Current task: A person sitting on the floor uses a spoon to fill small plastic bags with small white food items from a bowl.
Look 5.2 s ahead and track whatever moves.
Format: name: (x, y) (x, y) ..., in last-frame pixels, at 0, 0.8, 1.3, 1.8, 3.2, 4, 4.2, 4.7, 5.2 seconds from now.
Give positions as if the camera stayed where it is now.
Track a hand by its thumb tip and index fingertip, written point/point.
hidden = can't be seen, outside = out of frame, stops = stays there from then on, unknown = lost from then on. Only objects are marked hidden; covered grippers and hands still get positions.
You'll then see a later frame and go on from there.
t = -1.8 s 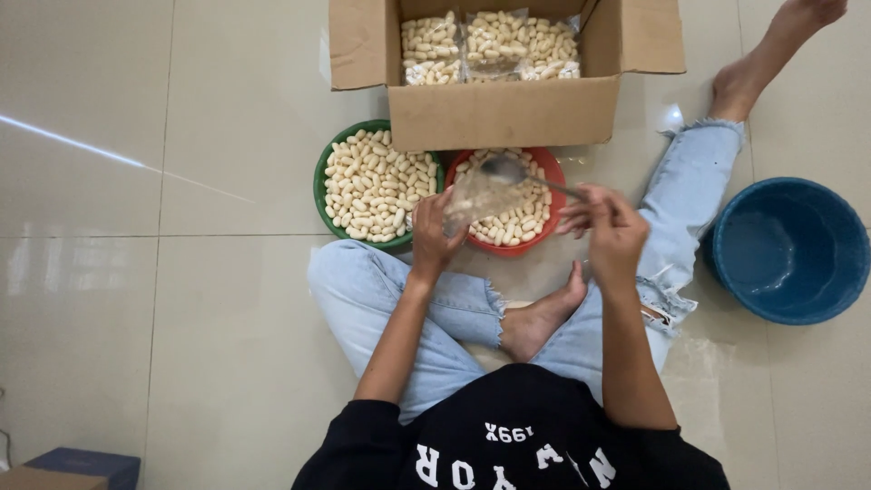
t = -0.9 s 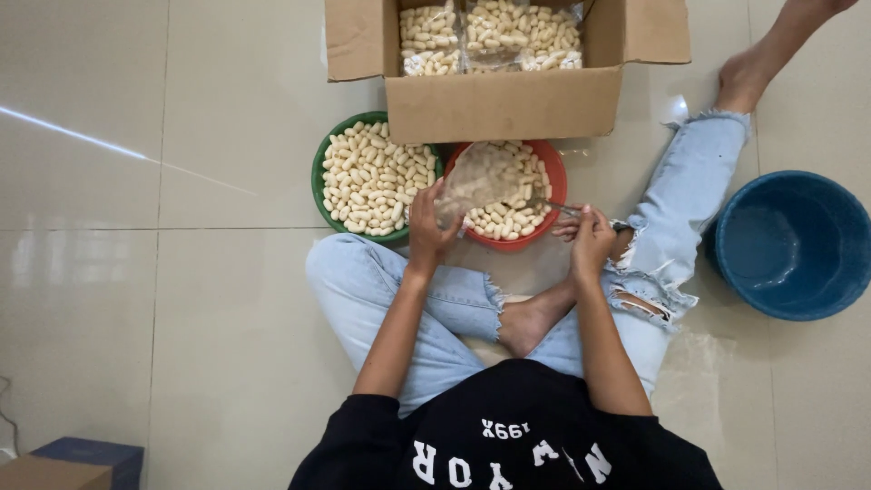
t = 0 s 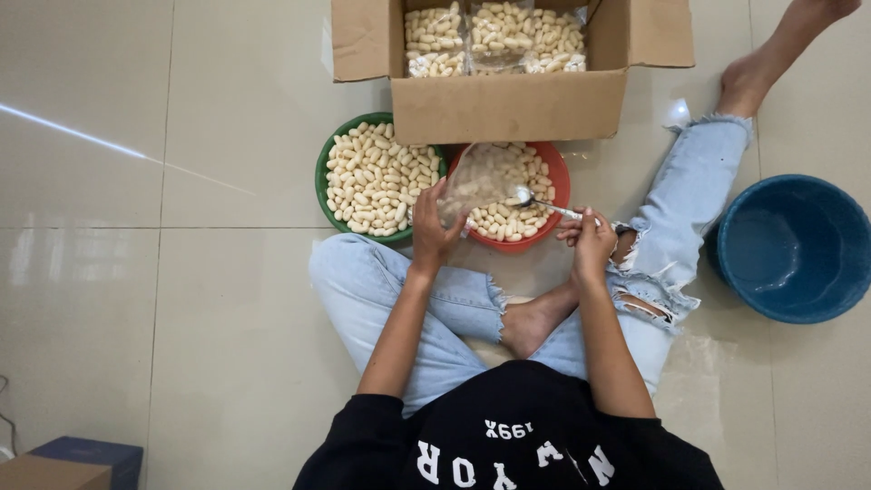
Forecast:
metal spoon: (550, 207) (540, 210) (569, 192) (535, 188) (564, 203) stops
right hand: (590, 208)/(576, 208) (575, 213)/(563, 210) (616, 198)/(600, 197) (586, 197)/(570, 194) (597, 212)/(584, 206) (593, 213)/(579, 207) (592, 212)/(578, 207) stops

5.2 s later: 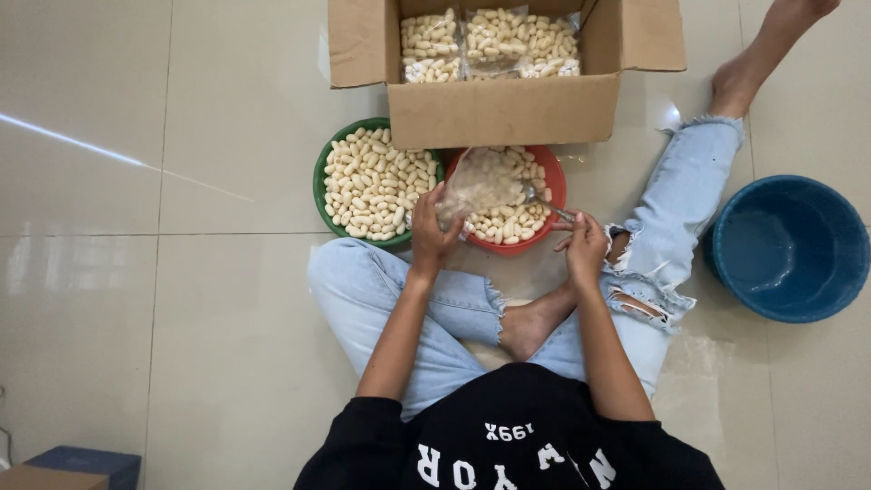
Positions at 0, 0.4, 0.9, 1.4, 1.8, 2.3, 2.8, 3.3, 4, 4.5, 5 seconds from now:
metal spoon: (554, 208) (555, 207) (565, 189) (533, 192) (579, 164) (543, 188) (544, 198) (541, 204) (537, 197) (550, 182) (555, 171)
right hand: (581, 213)/(567, 210) (590, 214)/(577, 209) (615, 199)/(600, 195) (586, 194)/(569, 190) (640, 180)/(619, 173) (574, 196)/(562, 198) (572, 204)/(559, 203) (563, 208)/(550, 208) (571, 201)/(556, 199) (603, 192)/(587, 189) (625, 173)/(604, 172)

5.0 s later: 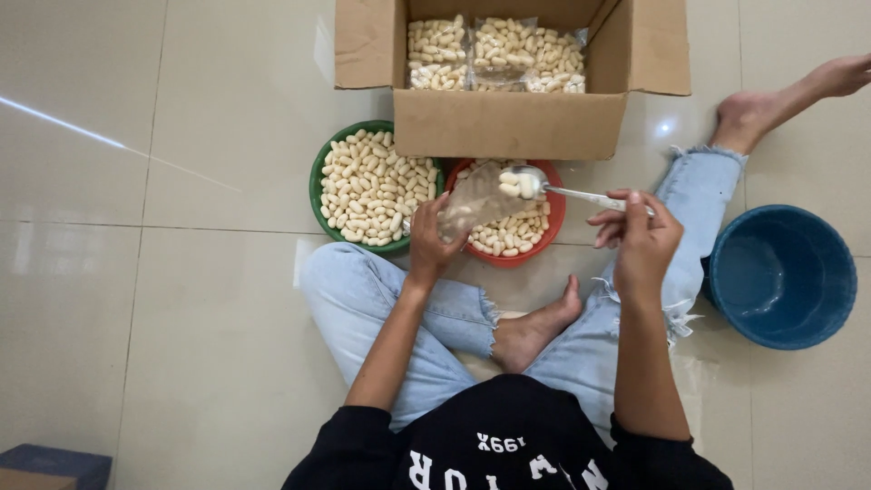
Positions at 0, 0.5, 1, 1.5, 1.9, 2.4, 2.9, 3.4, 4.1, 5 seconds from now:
metal spoon: (574, 193) (596, 195) (550, 231) (550, 231) (550, 231) (550, 231) (550, 231) (550, 231) (563, 213) (560, 219)
clear plastic snack bag: (479, 197) (462, 192) (475, 216) (531, 203) (536, 217) (516, 223) (485, 228) (482, 206) (471, 203) (468, 200)
left hand: (473, 229)/(448, 194) (462, 214)/(441, 185) (483, 240)/(473, 207) (520, 280)/(503, 207) (506, 265)/(510, 224) (469, 237)/(464, 217) (440, 215)/(463, 207) (439, 214)/(445, 214) (410, 206)/(431, 209) (409, 207)/(432, 212)
right hand: (635, 195)/(613, 192) (650, 206)/(629, 204) (570, 228)/(594, 207) (540, 214)/(561, 218) (578, 213)/(651, 151) (555, 204)/(571, 213) (525, 193)/(517, 194) (614, 187)/(624, 174) (588, 216)/(581, 213) (600, 221)/(589, 220)

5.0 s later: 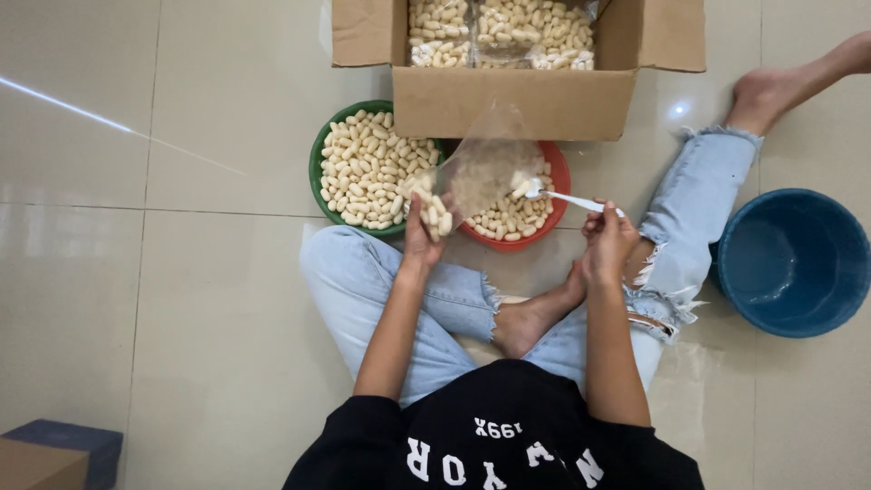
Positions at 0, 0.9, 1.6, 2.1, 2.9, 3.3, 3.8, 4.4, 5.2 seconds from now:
metal spoon: (566, 199) (634, 151) (552, 205) (569, 198) (646, 167) (620, 167) (564, 206) (565, 207) (616, 164)
clear plastic snack bag: (472, 180) (480, 182) (473, 181) (480, 184) (486, 185) stops
left hand: (412, 187)/(436, 192) (424, 182)/(437, 203) (425, 186)/(441, 188) (425, 193)/(442, 187) (430, 193)/(447, 186) (434, 198)/(450, 190) (440, 189)/(454, 189) (438, 193)/(449, 188) (440, 200)/(455, 188)
right hand: (609, 202)/(598, 200) (718, 181)/(696, 172) (592, 202)/(580, 204) (616, 195)/(603, 194) (742, 161)/(710, 170) (715, 178)/(692, 176) (598, 201)/(588, 203) (612, 205)/(600, 205) (692, 156)/(667, 161)

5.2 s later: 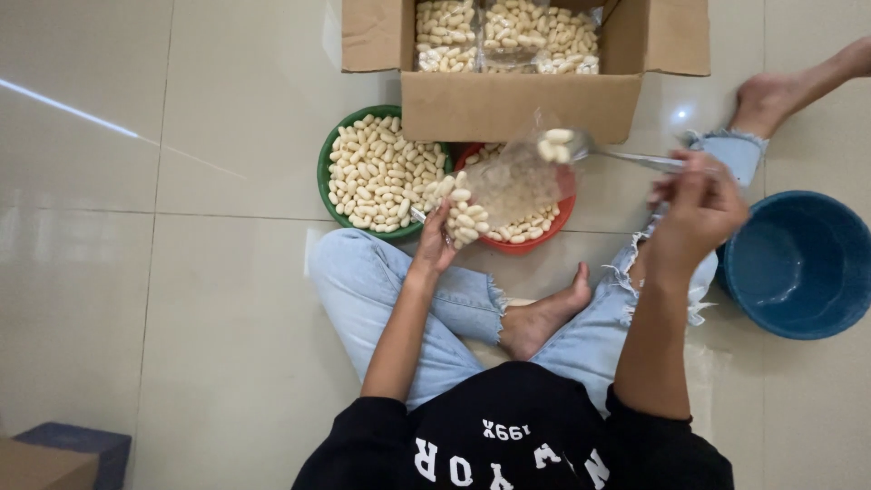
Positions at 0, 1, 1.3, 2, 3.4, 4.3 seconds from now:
metal spoon: (626, 157) (554, 206) stops
clear plastic snack bag: (495, 188) (523, 166) (540, 166) (530, 196) (541, 203) (539, 227)
left hand: (447, 200)/(461, 189) (478, 190)/(495, 177) (475, 202)/(486, 180) (514, 195)/(509, 177) (506, 190)/(484, 152) (535, 234)/(525, 209)
right hand: (698, 153)/(673, 159) (519, 222)/(559, 181) (538, 197)/(549, 192) (559, 189)/(555, 193) (576, 188)/(602, 203) (571, 215)/(581, 201)

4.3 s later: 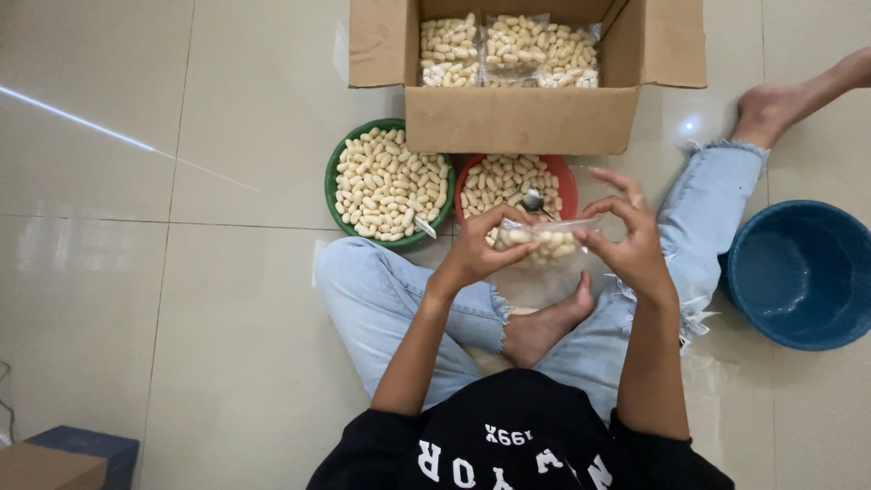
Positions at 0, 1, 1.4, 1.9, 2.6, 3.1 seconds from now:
clear plastic snack bag: (542, 241) (543, 217) (539, 221) (549, 209) (546, 151) (523, 50)
left hand: (538, 248)/(528, 223) (545, 249)/(524, 183) (508, 196)/(508, 192) (543, 215)/(526, 193) (511, 209)/(499, 184) (506, 308)/(516, 301)
right hand: (574, 228)/(584, 214) (545, 212)/(561, 189) (556, 206)/(570, 197) (563, 200)/(578, 185) (580, 142)/(582, 141) (542, 37)/(550, 48)

